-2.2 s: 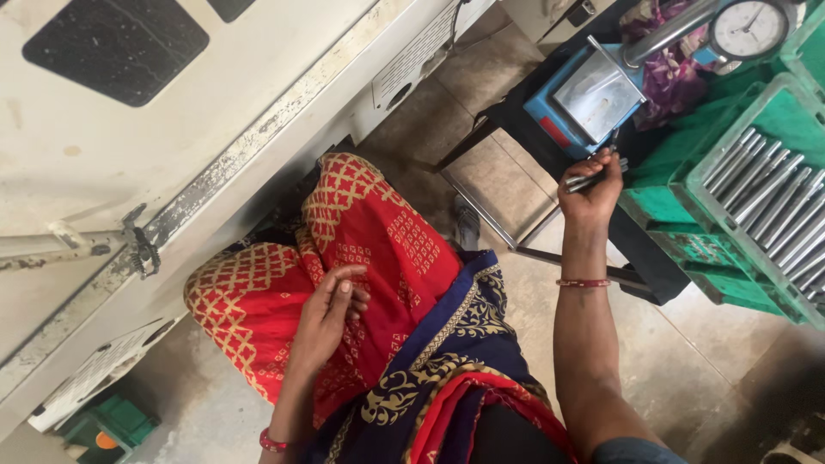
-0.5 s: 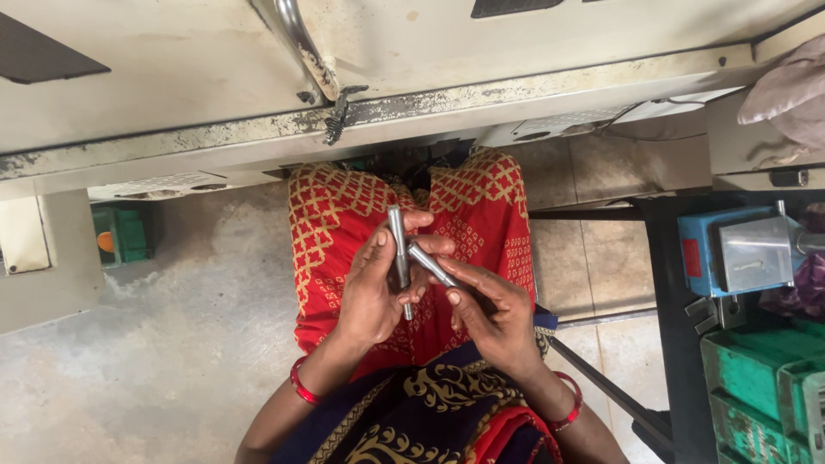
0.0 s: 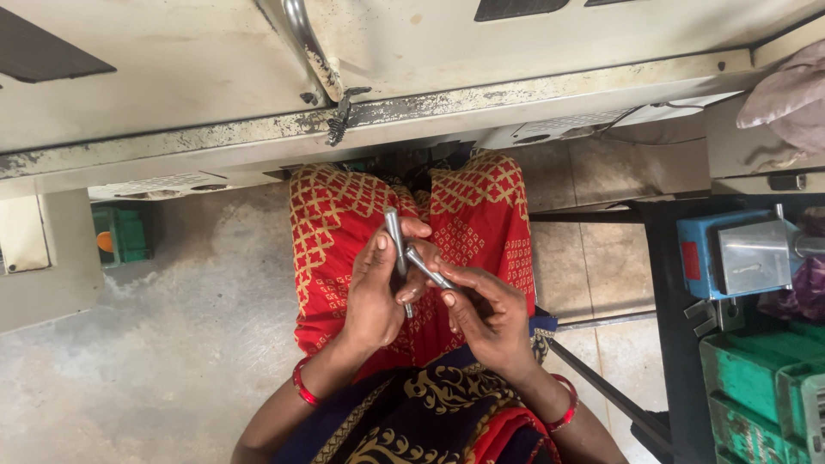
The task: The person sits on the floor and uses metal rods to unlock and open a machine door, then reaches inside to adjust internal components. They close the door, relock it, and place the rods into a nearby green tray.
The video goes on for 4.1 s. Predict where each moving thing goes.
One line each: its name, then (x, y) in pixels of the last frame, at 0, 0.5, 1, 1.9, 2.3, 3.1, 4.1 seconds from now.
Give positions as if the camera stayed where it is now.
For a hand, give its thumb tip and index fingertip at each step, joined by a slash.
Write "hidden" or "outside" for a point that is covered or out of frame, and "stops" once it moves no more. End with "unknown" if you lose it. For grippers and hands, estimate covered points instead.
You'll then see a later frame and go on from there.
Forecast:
polished steel rod: (398, 258) (406, 261) (408, 263) (399, 264) (380, 260) (377, 265) (378, 269)
polished steel rod: (437, 276) (435, 263) (447, 259) (486, 245) (443, 271) (440, 285) (427, 282)
left hand: (381, 234)/(422, 233) (387, 247)/(430, 234) (414, 257)/(428, 206) (406, 244)/(424, 227) (352, 227)/(399, 225) (346, 232)/(398, 240) (345, 254)/(399, 253)
right hand: (448, 297)/(443, 268) (442, 281)/(443, 260) (460, 275)/(451, 251) (485, 254)/(489, 231) (451, 292)/(445, 253) (447, 303)/(439, 271) (430, 297)/(430, 273)

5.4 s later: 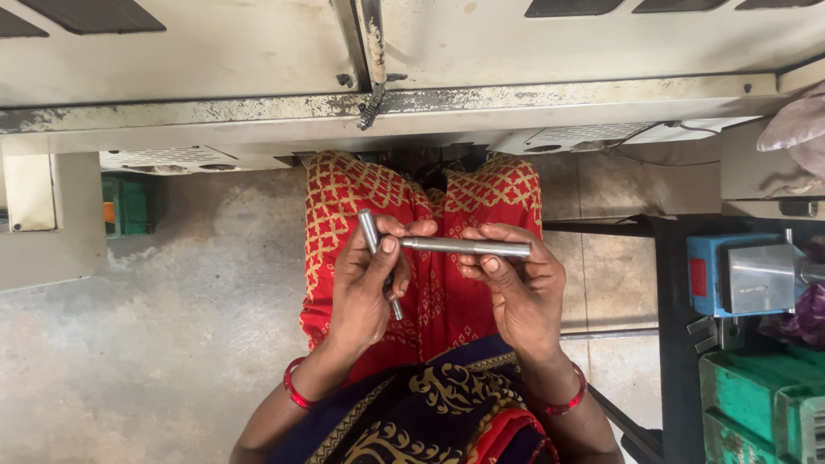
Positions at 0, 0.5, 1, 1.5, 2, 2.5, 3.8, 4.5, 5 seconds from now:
polished steel rod: (380, 263) (378, 259) (415, 269) (420, 258) (403, 252) (403, 256) (623, 289) (523, 270) (516, 297)
polished steel rod: (465, 246) (470, 259) (428, 267) (428, 254) (442, 264) (436, 271) (629, 297) (534, 272) (530, 300)
left hand: (388, 237)/(398, 235) (384, 235)/(406, 229) (398, 238)/(433, 228) (400, 237)/(418, 213) (382, 226)/(406, 209) (380, 226)/(410, 215) (495, 287)/(504, 253) (518, 285)/(530, 242) (518, 298)/(542, 278)
right hand: (490, 260)/(490, 230) (499, 252)/(489, 234) (426, 253)/(445, 204) (420, 271)/(437, 216) (447, 283)/(447, 245) (441, 290)/(440, 261) (625, 290)/(612, 281) (517, 283)/(515, 270) (489, 283)/(501, 253)

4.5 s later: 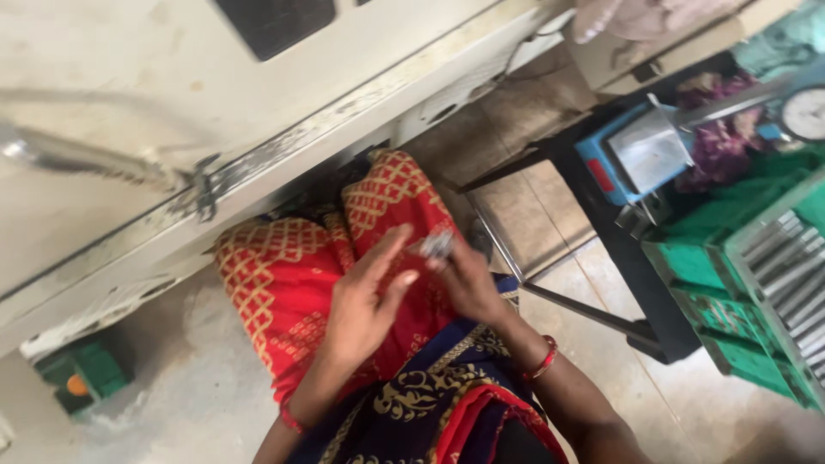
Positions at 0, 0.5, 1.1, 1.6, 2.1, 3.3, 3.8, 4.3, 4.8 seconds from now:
polished steel rod: (432, 249) (408, 292) (427, 297) hidden hidden hidden hidden hidden hidden
polished steel rod: (442, 246) (422, 289) hidden hidden hidden hidden hidden hidden hidden
steel rod with stepped tip: hidden hidden hidden hidden hidden (790, 257) (814, 258) (447, 223) (324, 316)
steel rod with stepped tip: hidden hidden hidden hidden hidden (796, 265) (812, 269) (455, 226) (335, 309)
left hand: (411, 277)/(402, 233) (404, 297)/(409, 271) (423, 294)/(436, 280) (432, 247)/(448, 245) (396, 243)/(405, 236) (392, 285)/(400, 262) (475, 378)/(501, 368) (530, 460)/(550, 456) (308, 298)/(335, 283)
right hand: (432, 264)/(426, 253) (390, 287)/(383, 255) (422, 284)/(412, 264) outside (818, 191)/outside (795, 250)/outside outside (448, 228)/(437, 213) (326, 325)/(307, 331)

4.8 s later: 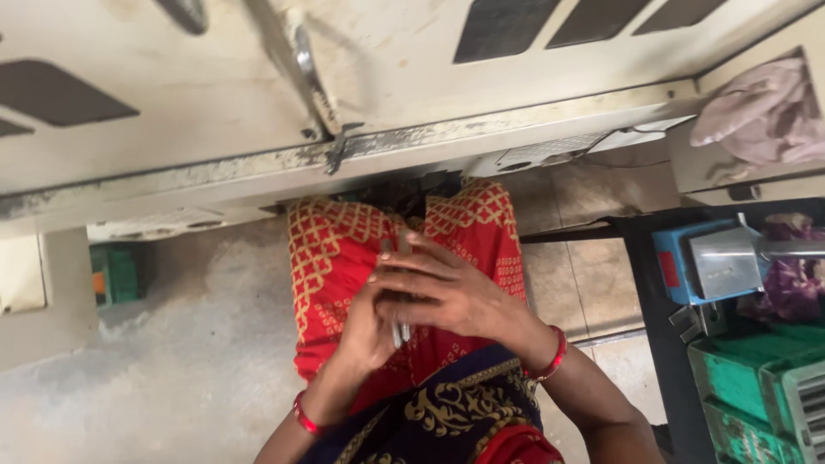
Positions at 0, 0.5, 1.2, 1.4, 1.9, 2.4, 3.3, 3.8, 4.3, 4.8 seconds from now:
steel rod with stepped tip: (392, 294) (382, 275) (355, 267) (212, 286) (100, 31) (137, 39) (129, 61) (109, 64) (109, 64) (109, 55)
steel rod with stepped tip: (405, 291) (399, 288) (406, 260) (479, 227) (327, 95) (325, 103) (324, 109) (327, 110) (329, 109) (337, 105)
cream sliding machine door with long handle: (129, 97) (129, 97) (129, 97) (129, 97) (108, 56) (110, 47) (98, 61) (103, 69) (110, 74) (112, 64)
cream sliding machine door with curved handle: (528, 32) (528, 32) (528, 32) (528, 32) outside outside outside outside outside outside
left hand: (378, 273)/(406, 269) (366, 260)/(389, 261) (374, 271)/(396, 258) (224, 262)/(251, 264) outside outside outside (75, 18)/outside (82, 20)/outside (77, 3)/outside
right hand: (397, 302)/(383, 300) (390, 291)/(368, 277) (404, 292)/(395, 268) (451, 213)/(437, 234) (277, 64)/(265, 58) (293, 85)/(293, 95) (293, 98)/(296, 107) (292, 95)/(280, 61) (293, 98)/(282, 51) (296, 93)/(293, 85)

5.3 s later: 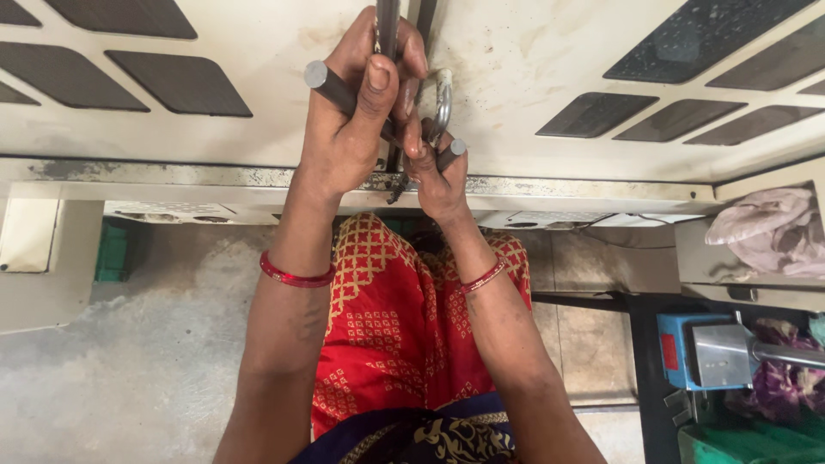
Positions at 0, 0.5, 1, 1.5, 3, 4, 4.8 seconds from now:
steel rod with stepped tip: (351, 103) (334, 97) (277, 98) (255, 98) stops
cream sliding machine door with long handle: (213, 64) (214, 54) (150, 58) (137, 57) (127, 59) (126, 50) (126, 52)
left hand: (375, 75)/(413, 73) (349, 58)/(387, 63) (277, 49)/(314, 54) (251, 45)/(286, 50) (263, 48)/(292, 47) stops
right hand: (422, 145)/(404, 128) (420, 145)/(410, 151) stops

